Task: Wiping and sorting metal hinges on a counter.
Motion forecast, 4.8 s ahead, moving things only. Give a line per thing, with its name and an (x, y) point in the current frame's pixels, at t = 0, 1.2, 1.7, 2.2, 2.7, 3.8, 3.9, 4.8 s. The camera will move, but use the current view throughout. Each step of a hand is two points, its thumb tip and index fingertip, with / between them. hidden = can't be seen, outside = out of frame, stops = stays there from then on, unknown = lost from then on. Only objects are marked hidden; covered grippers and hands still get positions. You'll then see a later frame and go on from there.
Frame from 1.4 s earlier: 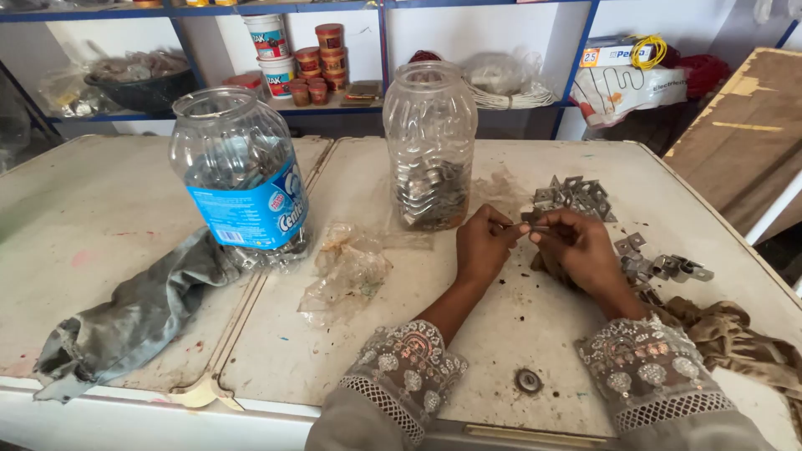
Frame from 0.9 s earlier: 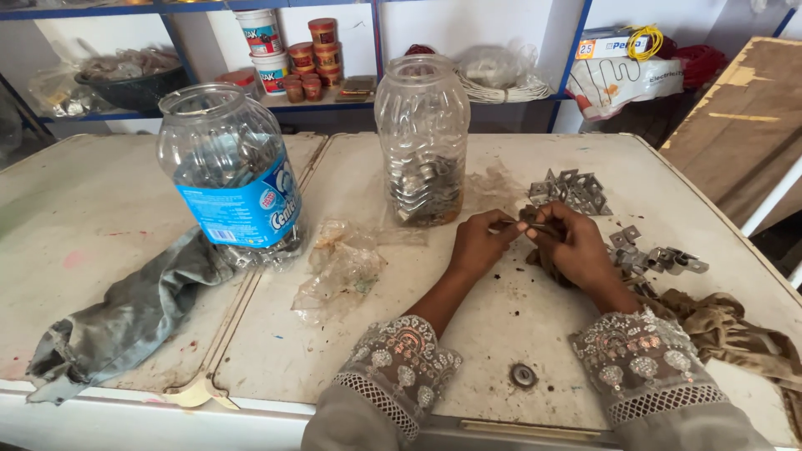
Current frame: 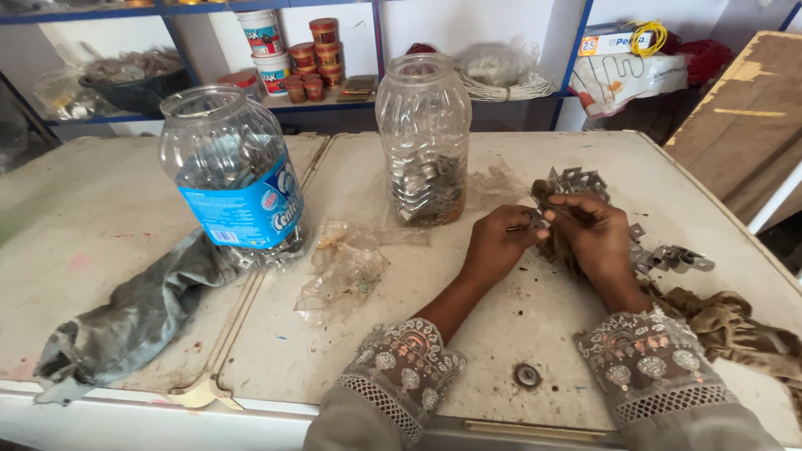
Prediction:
left hand: (545, 235)/(528, 215) (543, 240)/(528, 202) (548, 236)/(529, 205) (551, 233)/(530, 204) (550, 233)/(530, 208) (543, 231)/(523, 199) (546, 234)/(524, 199) (482, 127)/(454, 85)

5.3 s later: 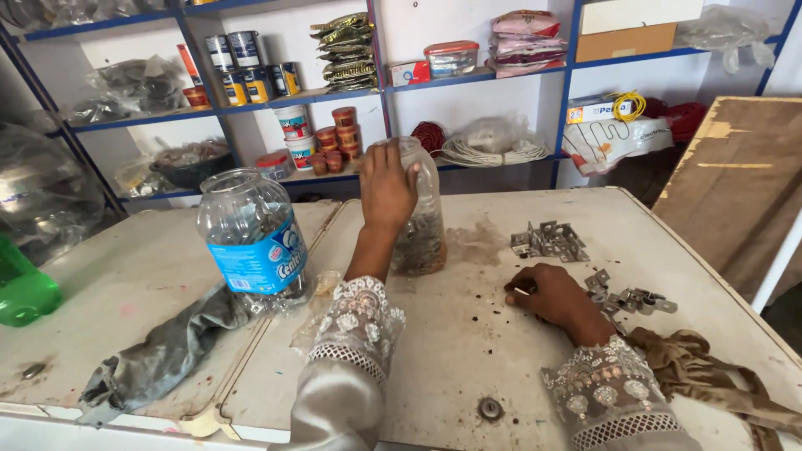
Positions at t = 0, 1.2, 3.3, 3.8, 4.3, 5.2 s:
brown wiping cloth: (670, 355) (655, 350) hidden hidden hidden (618, 359)
small metal hinge: (523, 289) (498, 274) hidden hidden hidden (501, 298)
left hand: (418, 166)/(395, 139) (498, 276)/(500, 257) unknown
right hand: (510, 301)/(511, 286) (511, 277)/(507, 266) unknown

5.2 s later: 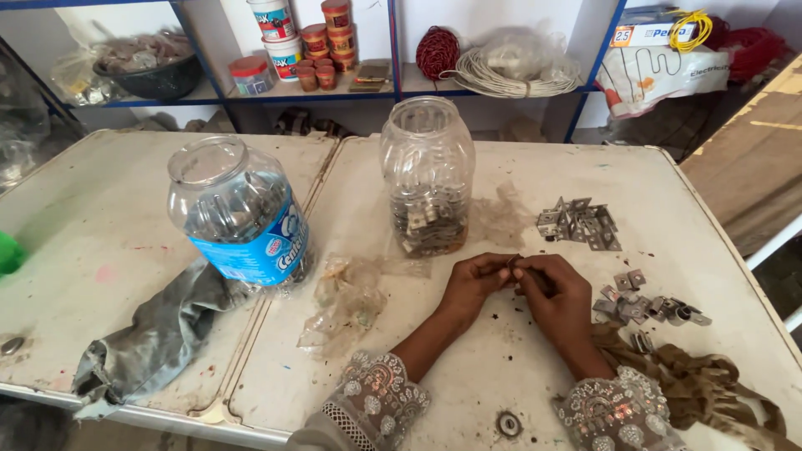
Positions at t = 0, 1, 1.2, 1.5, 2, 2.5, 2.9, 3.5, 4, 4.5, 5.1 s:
left hand: (506, 272)/(514, 258) (503, 268)/(511, 251) (504, 269)/(512, 253) (508, 272)/(519, 258) (517, 282)/(516, 253) (514, 283)/(515, 254) (514, 279)/(517, 249) (504, 267)/(505, 244) stops
right hand: (519, 272)/(521, 263) (523, 271)/(527, 265) (519, 276)/(523, 267) (536, 260)/(540, 253) (535, 264)/(535, 256) (526, 266)/(525, 258) (530, 262)/(526, 250) (519, 273)/(512, 260) (520, 274)/(510, 272) (521, 274)/(511, 271) (523, 270)/(515, 262)

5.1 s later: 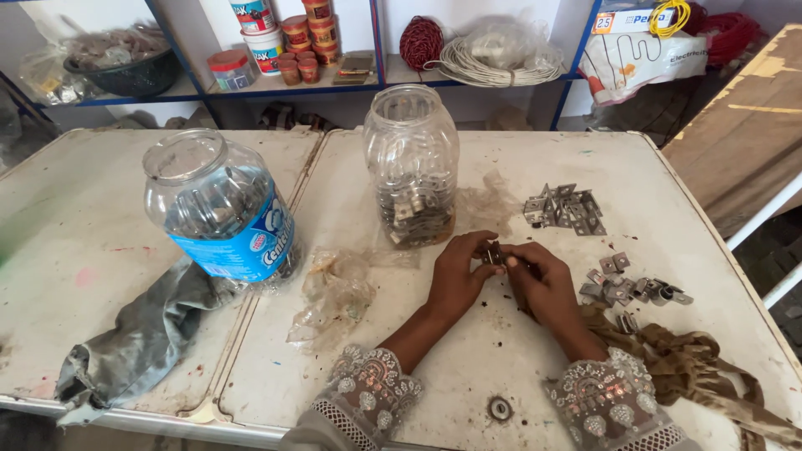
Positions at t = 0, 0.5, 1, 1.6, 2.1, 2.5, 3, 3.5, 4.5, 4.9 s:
small metal hinge: (493, 253) (489, 255) (485, 240) (498, 242) (493, 241) (485, 242) (482, 248) (475, 243) (480, 246) (475, 243)
left hand: (501, 271)/(492, 236) (499, 272)/(493, 239) (488, 252)/(486, 230) (494, 246)/(500, 226) (489, 247)/(498, 227) (471, 229)/(488, 229) (475, 229)/(488, 245) (468, 227)/(483, 247) (493, 244)/(491, 246) (484, 239)/(488, 236)
right hand: (511, 262)/(503, 254) (516, 262)/(502, 259) (519, 250)/(511, 245) (511, 247)/(510, 239) (513, 243)/(514, 237) (506, 247)/(509, 240) (498, 256)/(501, 246) (491, 255)/(490, 244) (497, 249)/(505, 238) (497, 252)/(496, 244)

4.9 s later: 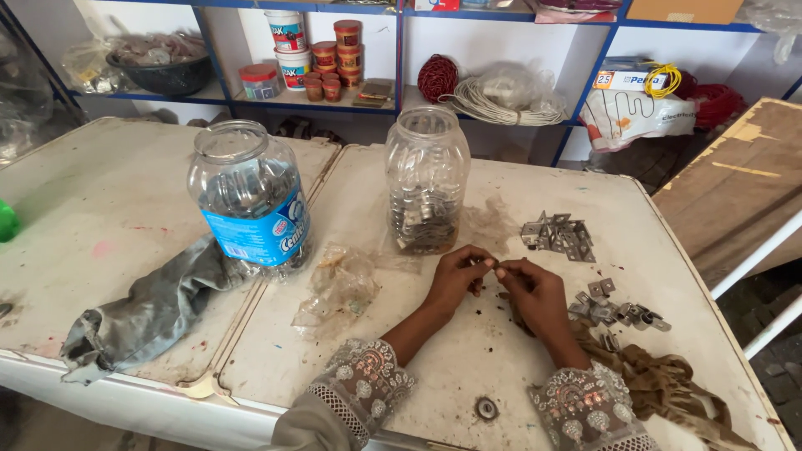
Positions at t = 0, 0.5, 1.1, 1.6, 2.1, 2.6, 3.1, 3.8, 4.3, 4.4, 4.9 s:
left hand: (489, 260)/(492, 258) (495, 270)/(494, 267) (493, 267)/(494, 266) (494, 271)/(494, 267) (491, 268)/(489, 267) (498, 275)/(497, 268) (474, 250)/(493, 245) (484, 264)/(495, 242) (494, 272)/(499, 252) stops
right hand: (500, 273)/(499, 266) (507, 268)/(501, 282) (508, 268)/(503, 289) (505, 271)/(499, 283) (497, 280)/(496, 266) (506, 276)/(498, 277) (508, 271)/(501, 280) (500, 274)/(491, 276) (508, 273)/(503, 269) stops

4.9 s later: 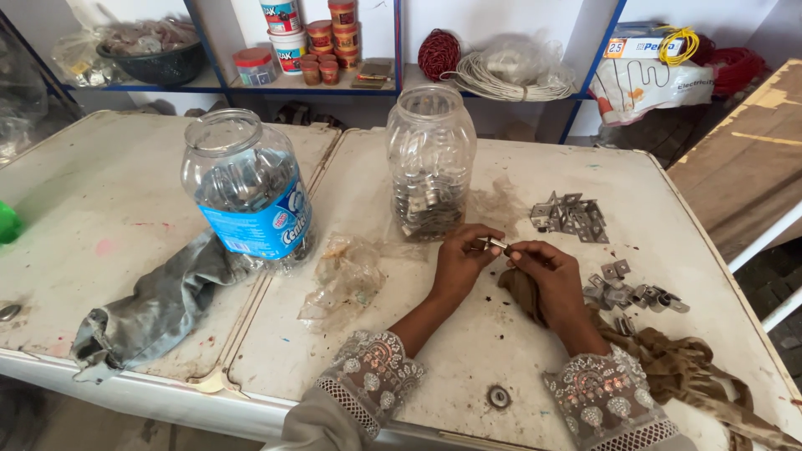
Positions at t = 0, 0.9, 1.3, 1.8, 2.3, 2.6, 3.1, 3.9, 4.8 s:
brown wiping cloth: (645, 352) (644, 351) (643, 352) (646, 354) (650, 353) (648, 357) (673, 367) (639, 338) (634, 343)
small metal hinge: (494, 243) (499, 251) (500, 245) (508, 254) (506, 247) (516, 256) (481, 232) (471, 241) (484, 250)
small bunch of metal hinges: (632, 292) (632, 292) (632, 292) (632, 292) (632, 292) (632, 292) (667, 301) (561, 271) (570, 264)
left hand: (500, 252)/(501, 237) (504, 259)/(505, 245) (503, 256)/(495, 241) (514, 261)/(513, 245) (506, 252)/(506, 238) (511, 259)/(514, 247) (474, 234)/(478, 226) (486, 243)/(482, 232) (507, 251)/(494, 254)
right hand: (516, 257)/(513, 248) (517, 260)/(523, 246) (522, 255)/(526, 242) (521, 256)/(516, 245) (521, 254)/(516, 253) (528, 254)/(518, 265) (582, 239)/(582, 252) (674, 232)/(649, 239) (583, 280)/(590, 261)

